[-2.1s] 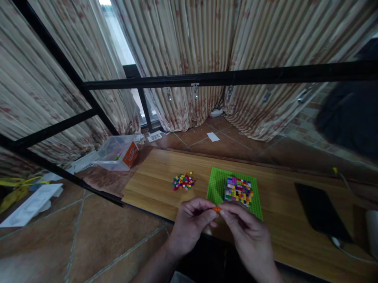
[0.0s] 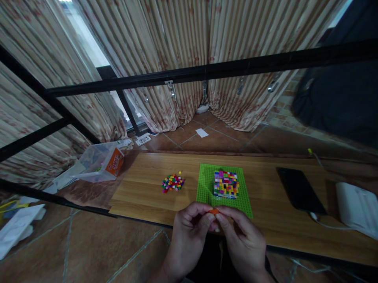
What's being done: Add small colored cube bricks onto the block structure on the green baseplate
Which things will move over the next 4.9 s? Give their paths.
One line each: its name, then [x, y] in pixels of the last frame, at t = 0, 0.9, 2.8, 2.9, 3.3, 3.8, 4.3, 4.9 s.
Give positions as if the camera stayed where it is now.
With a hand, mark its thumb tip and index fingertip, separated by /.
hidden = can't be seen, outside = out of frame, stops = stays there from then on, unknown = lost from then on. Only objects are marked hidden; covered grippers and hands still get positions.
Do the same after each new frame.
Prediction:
magenta brick: hidden hidden hidden hidden hidden [201, 207] [215, 210] [218, 209]
left hand: [216, 214]/[215, 214] [230, 189]/[234, 188] [177, 197]/[177, 191] [168, 197]/[166, 191] [166, 195]/[166, 195] [201, 211]/[205, 209] [214, 213]/[218, 211] [218, 212]/[218, 211]
right hand: [219, 216]/[217, 212] [248, 198]/[246, 197] [246, 189]/[248, 186] unknown

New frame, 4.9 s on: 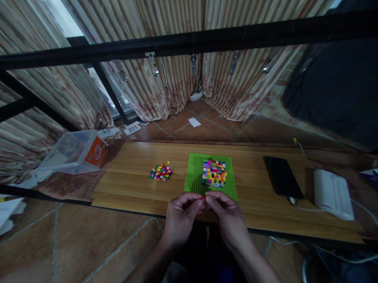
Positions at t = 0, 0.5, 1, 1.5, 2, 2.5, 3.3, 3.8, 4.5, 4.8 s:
left hand: [203, 202]/[203, 200] [204, 204]/[207, 205] [205, 204]/[208, 204] [207, 197]/[211, 197] [218, 177]/[222, 177] [218, 175]/[219, 173] [217, 175]/[218, 173] [195, 191]/[197, 184] [169, 173]/[172, 172] [169, 171]/[172, 172]
right hand: [207, 197]/[206, 195] [208, 200]/[207, 198] [208, 200]/[208, 199] [213, 195]/[210, 197] [235, 183]/[233, 184] [232, 175]/[231, 175] [220, 169]/[223, 167] [234, 166]/[231, 169] [227, 170]/[230, 167] [226, 175]/[228, 171]

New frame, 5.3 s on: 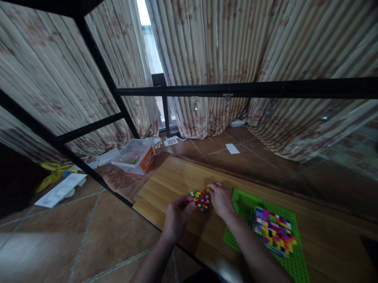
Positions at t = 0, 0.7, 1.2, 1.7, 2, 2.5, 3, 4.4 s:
magenta brick: hidden [204, 217] outside outside outside outside hidden hidden
yellow brick: [210, 196] [213, 216] outside outside outside outside hidden hidden
left hand: [197, 204]/[196, 203] [204, 220]/[207, 213] outside outside outside outside [275, 259]/[277, 236] [284, 269]/[281, 239]
right hand: [212, 190]/[205, 188] [217, 222]/[211, 211] outside outside outside outside [290, 240]/[281, 235] [283, 228]/[283, 224]

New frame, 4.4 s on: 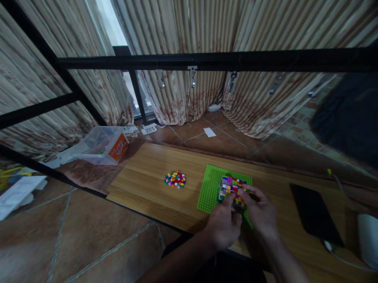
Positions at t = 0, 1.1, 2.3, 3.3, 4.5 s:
light pink brick: hidden hidden [192, 204] [223, 226] [221, 217]
yellow brick: hidden hidden [203, 203] [227, 222] hidden
left hand: [239, 218]/[239, 197] [178, 192]/[182, 189] [194, 208]/[195, 201] [224, 231]/[217, 206] [223, 223]/[222, 208]
right hand: [240, 189]/[241, 186] [189, 191]/[184, 188] [204, 205]/[199, 200] [229, 227]/[228, 214] [229, 219]/[227, 212]

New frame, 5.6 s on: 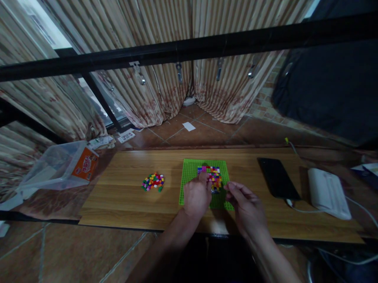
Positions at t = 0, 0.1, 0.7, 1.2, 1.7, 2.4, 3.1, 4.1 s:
green brick: [159, 189] [159, 189] [159, 189] [159, 189] hidden hidden [192, 207] [196, 212]
left hand: [209, 182]/[210, 177] [209, 183]/[209, 177] [207, 181]/[208, 177] [206, 188]/[206, 180] [162, 189]/[159, 187] [173, 196]/[173, 198] [189, 210]/[190, 204] [198, 219]/[193, 216]
right hand: [230, 184]/[228, 185] [227, 182]/[226, 182] [212, 174]/[215, 170] [213, 176]/[215, 172] [191, 202]/[188, 199] [189, 209]/[186, 206] [191, 216]/[191, 209] [202, 214]/[202, 206]

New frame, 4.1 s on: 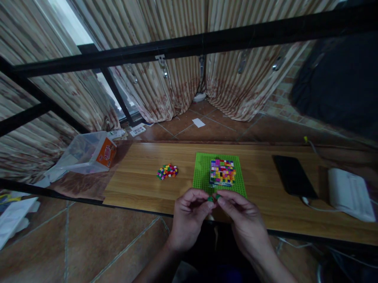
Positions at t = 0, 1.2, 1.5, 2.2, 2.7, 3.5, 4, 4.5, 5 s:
left hand: [216, 203]/[210, 201] [215, 204]/[216, 205] [215, 197]/[218, 196] [221, 173]/[224, 172] [219, 173]/[221, 159] [220, 173]/[219, 158] [174, 178]/[174, 174] [173, 179]/[175, 179] [165, 186]/[166, 185]
right hand: [219, 200]/[218, 193] [217, 201]/[218, 195] [220, 194]/[220, 192] [239, 184]/[237, 185] [227, 167]/[234, 159] [222, 166]/[224, 162] [228, 174]/[229, 168] [183, 177]/[177, 178] [178, 174]/[175, 174]

